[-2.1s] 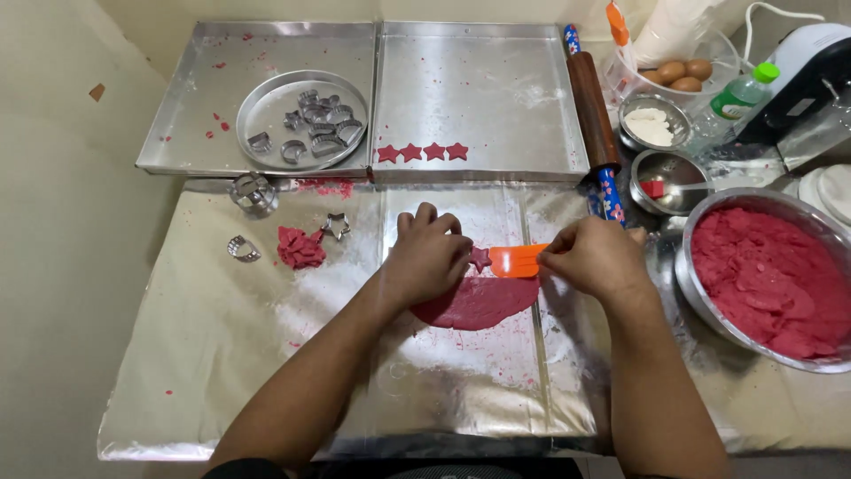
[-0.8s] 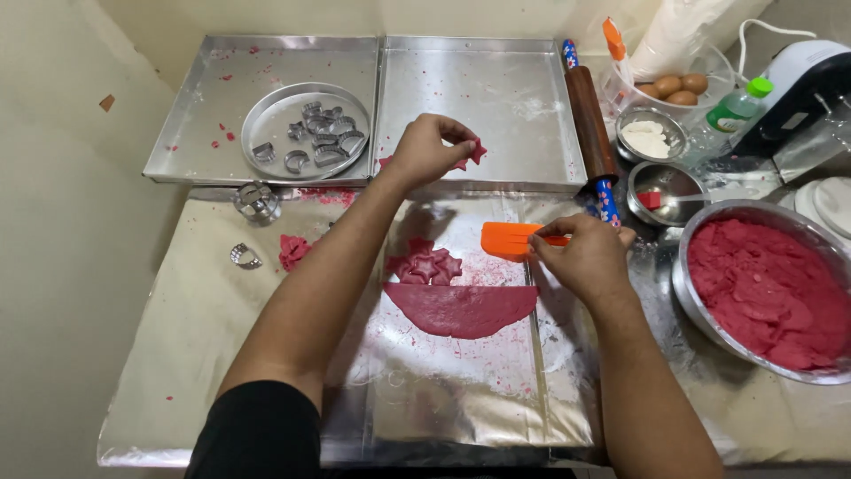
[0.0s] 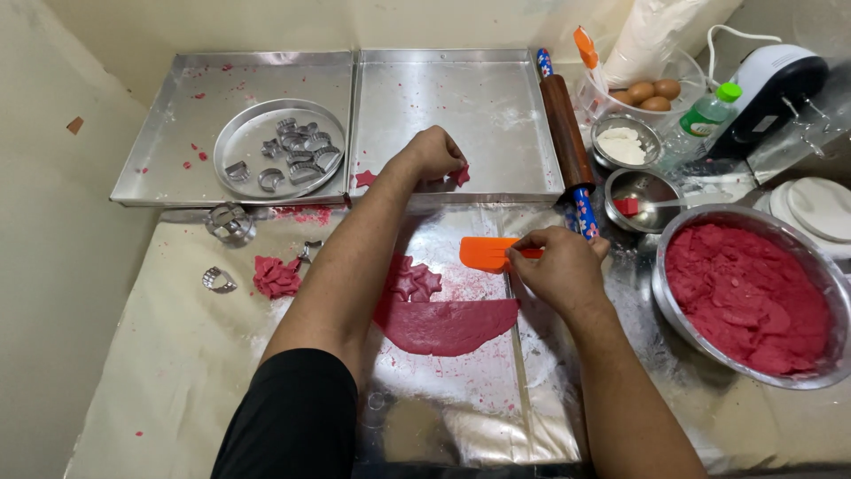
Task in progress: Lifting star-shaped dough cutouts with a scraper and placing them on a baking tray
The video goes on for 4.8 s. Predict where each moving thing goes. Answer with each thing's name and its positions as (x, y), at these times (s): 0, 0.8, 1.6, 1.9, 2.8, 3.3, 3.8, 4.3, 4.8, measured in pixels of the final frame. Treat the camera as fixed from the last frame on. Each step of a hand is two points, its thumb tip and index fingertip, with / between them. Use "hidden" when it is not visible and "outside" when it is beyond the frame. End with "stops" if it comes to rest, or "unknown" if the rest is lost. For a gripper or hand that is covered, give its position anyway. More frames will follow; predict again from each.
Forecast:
orange scraper: (495, 254) (494, 254) (513, 265) (479, 278) (472, 263) (468, 266) (474, 262) stops
red dough star: (428, 282) (428, 282) (428, 282) (428, 282) (433, 272) (435, 266) (428, 263) (484, 175) (483, 171)
left hand: (461, 175)/(466, 173) (459, 165)/(463, 164) (430, 188)/(441, 181) (405, 271)/(413, 260) (434, 281)/(428, 252) (431, 270)/(425, 254) (441, 278)/(434, 258) (488, 176)/(489, 159) (484, 175)/(491, 158)
right hand: (511, 255)/(514, 250) (512, 256)/(515, 251) (533, 261)/(536, 260) (501, 276)/(504, 272) (492, 263)/(498, 254) (485, 268)/(491, 258) (493, 262)/(498, 254) (498, 265)/(504, 262) (499, 267)/(501, 263)

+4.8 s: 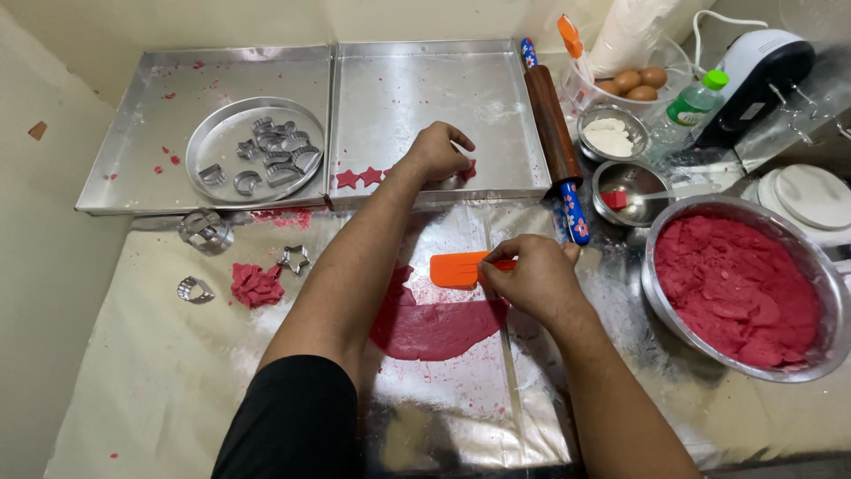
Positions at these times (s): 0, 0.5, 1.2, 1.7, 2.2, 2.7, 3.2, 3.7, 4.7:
orange scraper: (464, 269) (463, 269) (464, 269) (465, 271) (465, 271) (467, 269) (451, 268) (434, 269) (436, 255)
left hand: (469, 173)/(475, 155) (464, 170)/(471, 161) (464, 175)/(470, 163) (470, 176)/(471, 164) (471, 180)/(469, 166) (455, 162)/(466, 147) (383, 272)/(384, 259) (400, 282)/(396, 272) (407, 264)/(395, 240)
right hand: (485, 269)/(487, 265) (484, 269)/(485, 264) (484, 269)/(485, 266) (486, 269)/(486, 266) (487, 269)/(487, 265) (488, 269)/(489, 265) (470, 269)/(473, 265) (450, 271)/(455, 268) (453, 263)/(460, 256)

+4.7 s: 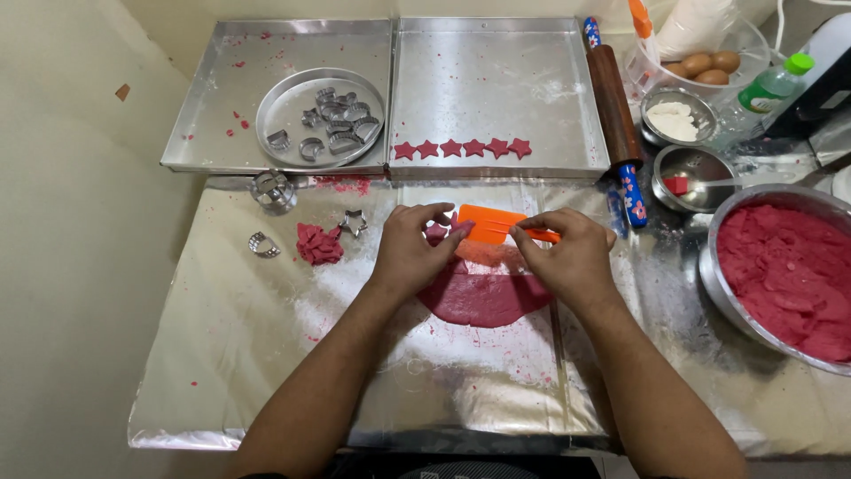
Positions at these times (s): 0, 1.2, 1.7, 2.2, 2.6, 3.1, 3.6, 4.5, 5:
orange scraper: (496, 225) (507, 224) (478, 231) (474, 225) (497, 236) stops
red dough star: (436, 233) (436, 233) (436, 236) (440, 223) (465, 165) (548, 144) (552, 153) (549, 151) (545, 151)
left hand: (466, 233)/(454, 209) (390, 225)/(387, 207) (434, 229)/(424, 226) (445, 230)/(436, 224) (470, 170)/(467, 159) (543, 146)/(550, 143) (548, 149)/(551, 145) (543, 149)/(547, 144) (549, 128)/(551, 125)
right hand: (513, 234)/(521, 227) (525, 227)/(530, 225) (491, 235)/(497, 234) (487, 227)/(495, 225) (512, 238)/(516, 235) stops

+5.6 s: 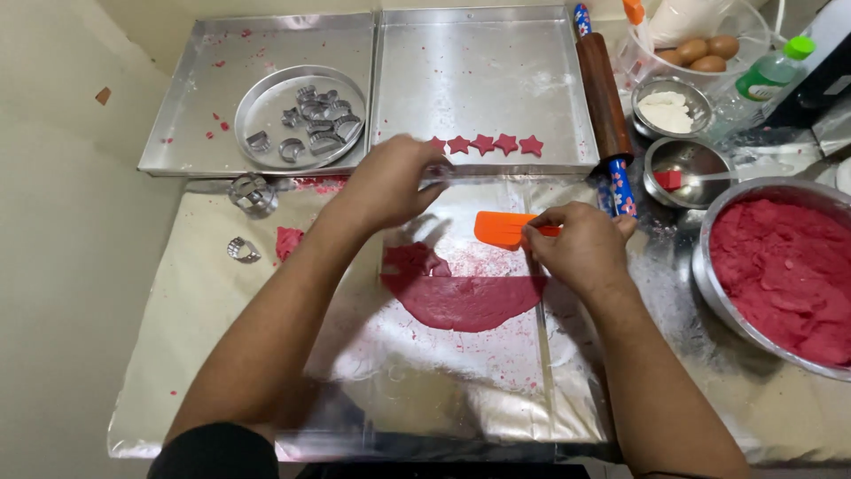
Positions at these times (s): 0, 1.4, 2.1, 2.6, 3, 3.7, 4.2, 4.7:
orange scraper: (509, 229) (487, 237) (467, 257) (464, 256) (474, 244) (491, 251) stops
red dough star: (428, 262) (428, 262) (428, 262) (428, 258) (437, 256) (548, 139) (555, 150) (554, 153)
red dough scrap: (415, 250) (403, 231) hidden hidden hidden hidden hidden hidden
left hand: (442, 188)/(443, 176) (400, 240)/(396, 223) (312, 230)/(306, 213) (425, 266)/(422, 248) (431, 267)/(427, 250) (554, 141)/(558, 133) (562, 146)/(564, 142) (555, 146)/(563, 140)
right hand: (528, 231)/(532, 229) (508, 239)/(517, 230) (486, 261)/(490, 257) (480, 256)/(485, 248) (494, 248)/(501, 239) (511, 251)/(514, 247) stops

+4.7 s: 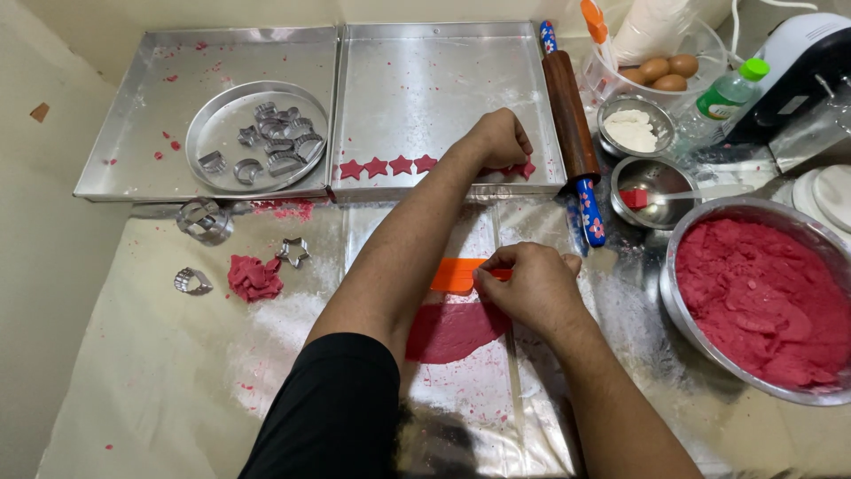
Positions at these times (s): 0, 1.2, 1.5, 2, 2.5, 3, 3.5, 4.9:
orange scraper: (461, 275) (430, 275) (409, 276) (423, 282) (421, 283) (437, 268) (395, 286) (466, 281)
red dough star: (360, 287) (360, 287) (360, 287) (360, 287) (360, 287) (360, 287) (359, 286) (549, 167)
red dough scrap: (375, 302) (375, 302) (375, 302) (388, 301) (386, 299) (235, 268) hidden hidden
left hand: (524, 163)/(532, 157) (348, 293)/(357, 270) (364, 296)/(366, 280) (378, 313)/(379, 296) (376, 311)/(384, 292) (241, 278)/(238, 260) (357, 298)/(354, 287) (556, 166)/(557, 166)
right hand: (480, 276)/(483, 271) (449, 276)/(456, 272) (426, 278)/(432, 275) (441, 282)/(448, 278) (440, 284)/(447, 279) (454, 266)/(463, 264) (408, 284)/(416, 281) (465, 293)/(460, 280)

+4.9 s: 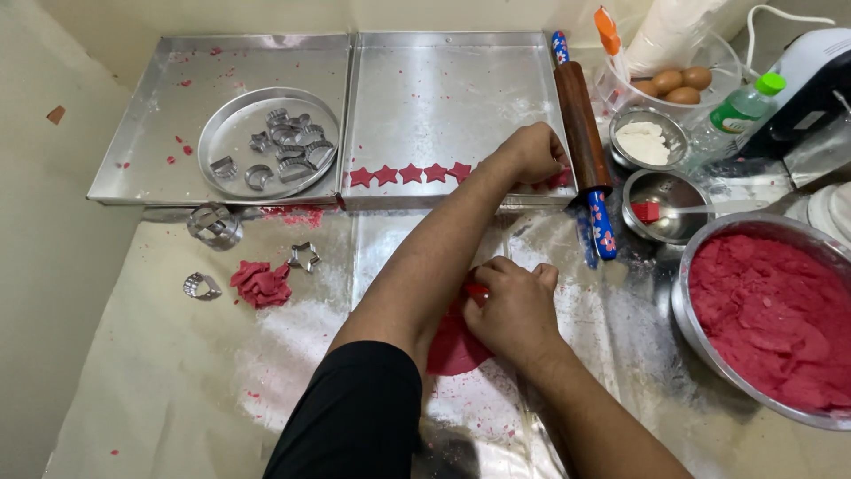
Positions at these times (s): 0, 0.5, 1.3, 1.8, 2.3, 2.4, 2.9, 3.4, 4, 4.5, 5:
orange scraper: (475, 289) (476, 291) (456, 284) (457, 285) (460, 284) (460, 284) (460, 284) (450, 284) stops
left hand: (566, 175)/(568, 175) (561, 171)/(564, 170) (539, 185)/(543, 178) (541, 185)/(545, 164) (544, 181)/(552, 157) (541, 183)/(551, 157) (545, 185)/(553, 179) (520, 173)/(529, 162) (516, 180)/(519, 161) (518, 176)/(520, 165) (510, 189)/(521, 165)
right hand: (474, 302)/(469, 287) (481, 305)/(476, 295) (468, 289)/(470, 284) (467, 288)/(470, 283) (469, 289)/(471, 282) (469, 290)/(471, 283) (469, 290)/(471, 280) (470, 288)/(471, 282) (469, 289)/(471, 282) (469, 288)/(472, 282) (475, 282)/(478, 277)

